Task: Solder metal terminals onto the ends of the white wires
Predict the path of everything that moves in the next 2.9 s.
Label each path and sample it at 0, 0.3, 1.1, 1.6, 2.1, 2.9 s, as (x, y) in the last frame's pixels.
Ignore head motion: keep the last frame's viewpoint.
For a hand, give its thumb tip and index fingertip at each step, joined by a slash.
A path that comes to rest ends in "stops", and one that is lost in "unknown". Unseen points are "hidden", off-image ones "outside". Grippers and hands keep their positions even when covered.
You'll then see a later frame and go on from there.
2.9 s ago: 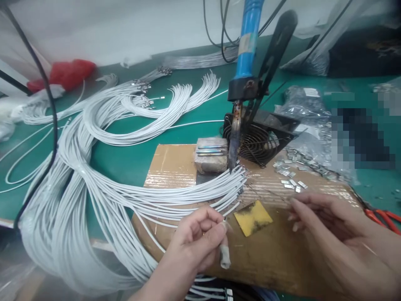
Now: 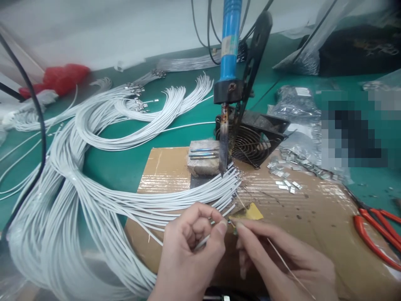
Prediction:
white wire: (202, 242) (200, 232) (204, 222) stops
small metal terminal: (234, 226) (238, 227) (232, 222) (234, 220) (248, 216) (232, 217)
thin solder wire: (274, 249) (277, 241) (271, 232) (273, 232) (282, 226) (276, 230)
left hand: (230, 219)/(223, 232) (225, 215)/(219, 226) (229, 215)/(221, 222) (229, 212)/(220, 219) (232, 214)/(221, 220) (234, 218)/(226, 223)
right hand: (239, 225)/(235, 227) (240, 224)/(237, 234) (232, 213)/(228, 216) (235, 214)/(234, 225) (248, 207)/(242, 205) (234, 211)/(231, 216)

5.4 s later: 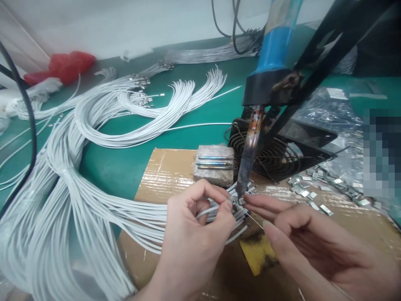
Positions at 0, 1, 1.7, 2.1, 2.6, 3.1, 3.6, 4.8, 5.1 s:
thin solder wire: hidden (289, 263) (292, 266) (292, 266) (291, 266) (294, 268) (295, 269) (311, 260) (312, 260)
left hand: (236, 205)/(232, 210) (240, 200)/(232, 204) (239, 197)/(231, 204) (238, 198)/(230, 205) (237, 197)/(230, 205) (239, 197)/(233, 203) (239, 201)/(231, 206) stops

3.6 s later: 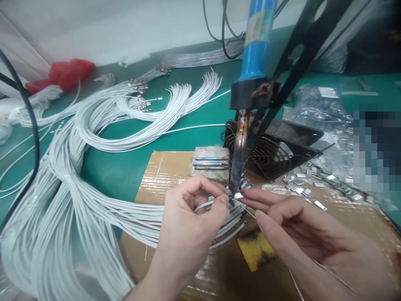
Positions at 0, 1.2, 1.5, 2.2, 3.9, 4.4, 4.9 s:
white wire: (204, 205) (205, 206) (205, 207) (205, 207) hidden (233, 274) (247, 275)
small metal terminal: (238, 196) (238, 197) (239, 198) (237, 199) hidden (277, 276) (275, 285)
thin solder wire: (284, 261) (300, 252) (300, 252) (297, 252) hidden hidden outside

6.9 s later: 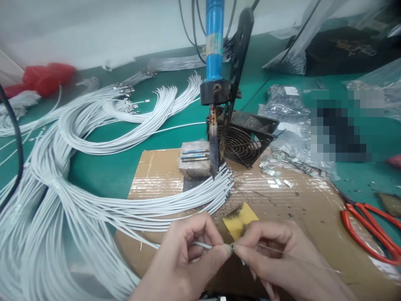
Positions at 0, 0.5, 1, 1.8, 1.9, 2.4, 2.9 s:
thin solder wire: hidden (287, 246) (284, 240) (280, 232) stops
white wire: (202, 245) (205, 239) (202, 239) (201, 227) (201, 227) (201, 230) (201, 231)
small metal terminal: hidden (235, 231) (240, 227) (247, 222) (244, 222) (233, 225) (232, 228)
left hand: (236, 243)/(219, 257) (234, 226)/(222, 239) (235, 222)/(221, 231) (228, 214)/(220, 225) (228, 216)/(220, 225) (233, 225)/(227, 231) (233, 223)/(227, 234)

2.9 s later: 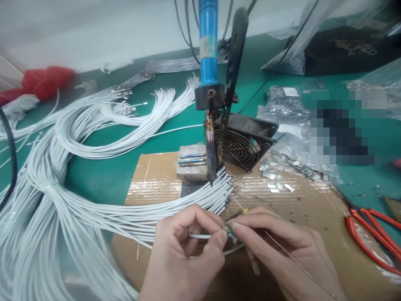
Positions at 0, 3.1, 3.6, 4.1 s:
thin solder wire: (280, 246) hidden hidden (249, 225)
white wire: (200, 237) (188, 193) stops
small metal terminal: (232, 235) hidden hidden (216, 184)
left hand: (232, 234)/(225, 246) (210, 186)/(205, 192) stops

